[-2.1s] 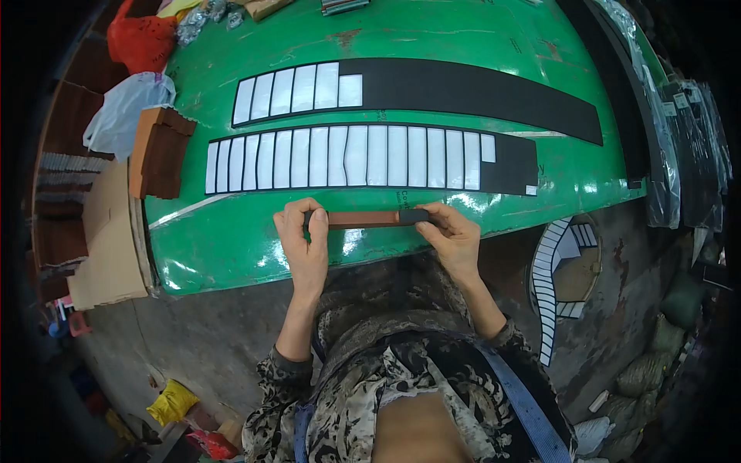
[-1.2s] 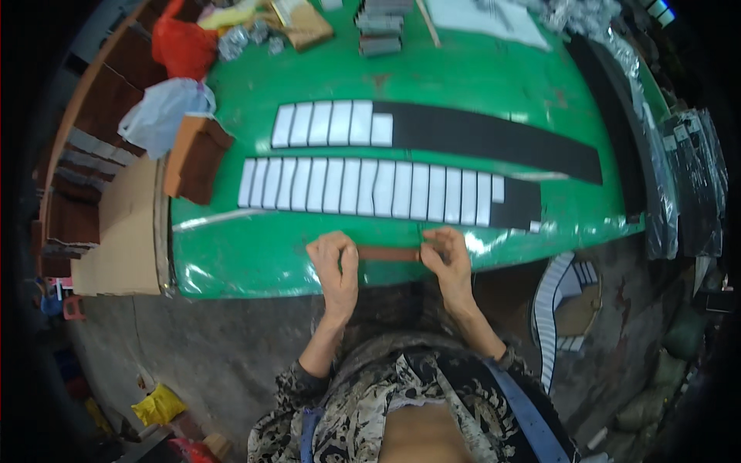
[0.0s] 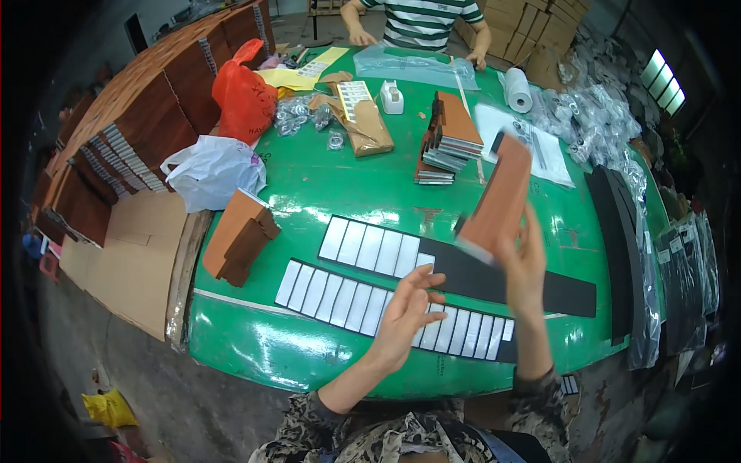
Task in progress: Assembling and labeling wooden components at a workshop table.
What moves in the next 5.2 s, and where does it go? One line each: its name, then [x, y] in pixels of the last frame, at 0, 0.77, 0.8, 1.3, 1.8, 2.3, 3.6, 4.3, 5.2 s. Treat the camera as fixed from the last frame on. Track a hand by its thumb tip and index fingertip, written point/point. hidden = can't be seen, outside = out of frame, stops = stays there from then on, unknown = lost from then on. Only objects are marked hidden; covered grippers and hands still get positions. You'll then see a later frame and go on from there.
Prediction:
brown wooden panel: [498, 199] [458, 124] stops
brown wooden panel: [229, 231] [229, 231] [234, 222] [373, 328] [432, 374] [434, 382] [441, 383] [446, 381] [446, 378]
small black foam pad: hidden hidden hidden hidden hidden hidden [512, 344] [453, 390] [432, 385]
left hand: [421, 290]/[432, 271] [232, 240]/[218, 221] [230, 235]/[214, 213] [354, 352]/[357, 322] [416, 397]/[399, 360] [392, 385]/[397, 372] [400, 386]/[408, 375] [419, 391]/[419, 375] [424, 390]/[425, 375]
right hand: [501, 237]/[519, 204] [502, 119]/[497, 114] [507, 122]/[502, 116] [436, 360]/[449, 310] [437, 388]/[446, 364] [490, 377]/[496, 368] [502, 350]/[517, 337] [450, 397]/[455, 379] [433, 393]/[437, 380]

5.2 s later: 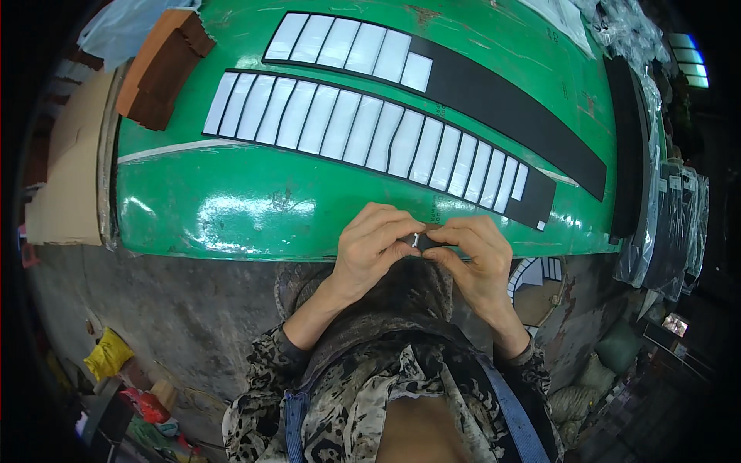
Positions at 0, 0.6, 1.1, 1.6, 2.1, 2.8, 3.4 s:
brown wooden panel: [446, 233] [454, 240] [456, 237] [448, 231] [441, 227] [441, 229] [416, 216]
small black foam pad: [427, 242] [426, 244] [421, 241] [416, 238] [416, 239] [411, 235] [366, 216]
small black foam pad: hidden hidden hidden [430, 41] [421, 49] [434, 41] [514, 222]
left hand: [414, 248]/[418, 225] [410, 250]/[416, 227] [395, 243]/[420, 233] [397, 244]/[417, 233] [393, 249]/[419, 237] [394, 246]/[417, 233] [351, 226]/[368, 215]
right hand: [428, 254]/[436, 234] [428, 254]/[438, 230] [434, 259]/[431, 234] [471, 162]/[472, 146] [427, 68]/[432, 59] [444, 47]/[447, 51] [492, 219]/[485, 205]

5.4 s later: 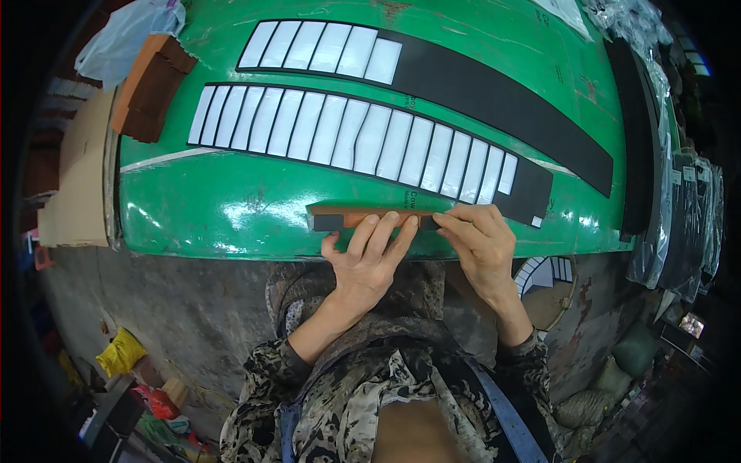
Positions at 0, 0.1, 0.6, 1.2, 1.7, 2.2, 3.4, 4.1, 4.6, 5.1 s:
brown wooden panel: [380, 216] [379, 217] [377, 218] [375, 217] [375, 215] [385, 205] outside outside outside hidden
brown wooden panel: [135, 84] [135, 84] [135, 84] [135, 84] [135, 84] [135, 84] [135, 84] [142, 81] [363, 239] [354, 311]
small black foam pad: [329, 222] [328, 222] [322, 220] [317, 217] [323, 211] [327, 175] hidden hidden hidden hidden
small black foam pad: hidden hidden [435, 221] [437, 222] [436, 225] [451, 191] hidden hidden hidden hidden

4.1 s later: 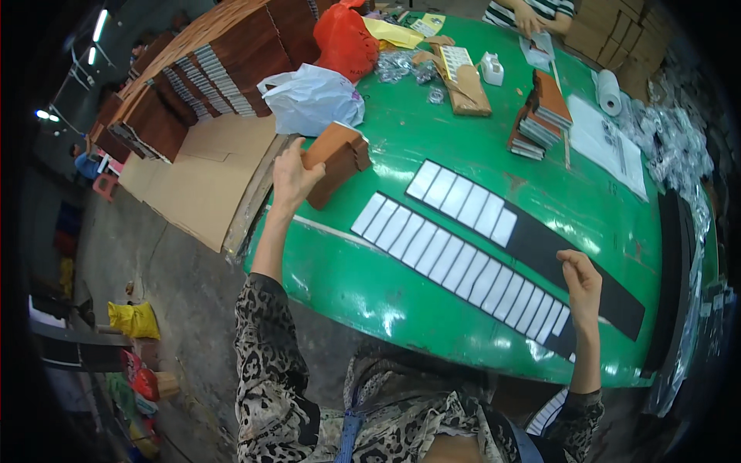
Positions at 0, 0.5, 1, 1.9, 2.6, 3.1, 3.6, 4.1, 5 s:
brown wooden panel: [324, 153] [460, 344] [441, 388] [380, 277] [466, 330] stops
small black foam pad: hidden hidden [560, 344] [556, 342] [556, 344] [470, 346] [438, 330] stops
left hand: [320, 167]/[305, 142] [438, 343]/[440, 330] [451, 382]/[480, 342] [348, 271]/[347, 265] [429, 328]/[430, 313] [438, 337]/[440, 318] stops
right hand: [566, 264]/[561, 255] [484, 363]/[491, 347] [465, 376]/[469, 358] [543, 348]/[555, 333] [552, 345]/[564, 341] [476, 353]/[483, 338] [452, 350]/[454, 331] [451, 347]/[451, 328] [454, 346]/[463, 323]

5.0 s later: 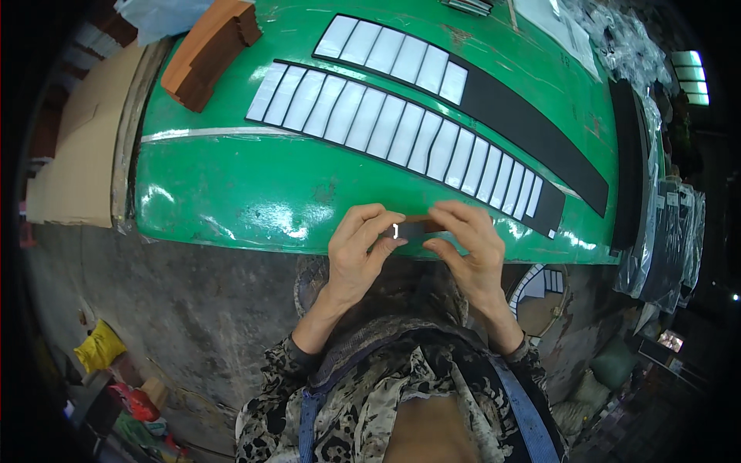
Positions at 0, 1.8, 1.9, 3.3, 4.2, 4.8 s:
small black foam pad: hidden [468, 59] [468, 59] [512, 172] [480, 229] [478, 229]
left hand: [401, 243]/[398, 217] [406, 237]/[401, 228] [408, 237]/[403, 228] [407, 234]/[416, 225] [436, 250]/[453, 231] unknown
right hand: [425, 243]/[433, 211] [468, 122]/[467, 113] [475, 97]/[477, 89] [510, 172]/[499, 158] [480, 238]/[485, 222] [477, 238]/[482, 222]

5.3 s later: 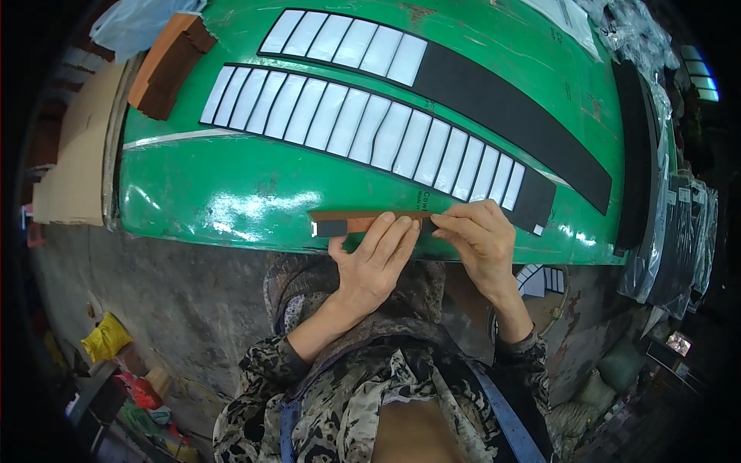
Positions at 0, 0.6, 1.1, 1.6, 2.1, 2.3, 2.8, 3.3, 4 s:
brown wooden panel: hidden hidden [373, 216] [366, 214] [368, 218] [377, 211] [476, 92] outside outside
small black foam pad: hidden hidden [322, 218] [320, 220] [324, 221] [330, 213] [396, 98] hidden hidden
small black foam pad: [428, 225] [428, 225] [432, 219] [434, 220] [437, 221] [437, 221] [536, 41] hidden hidden
right hand: [437, 234]/[439, 216] [436, 234]/[437, 216] [448, 232]/[457, 201] [439, 231]/[434, 210] [433, 239]/[430, 210] [431, 235]/[441, 205] [547, 62]/[537, 41] outside outside

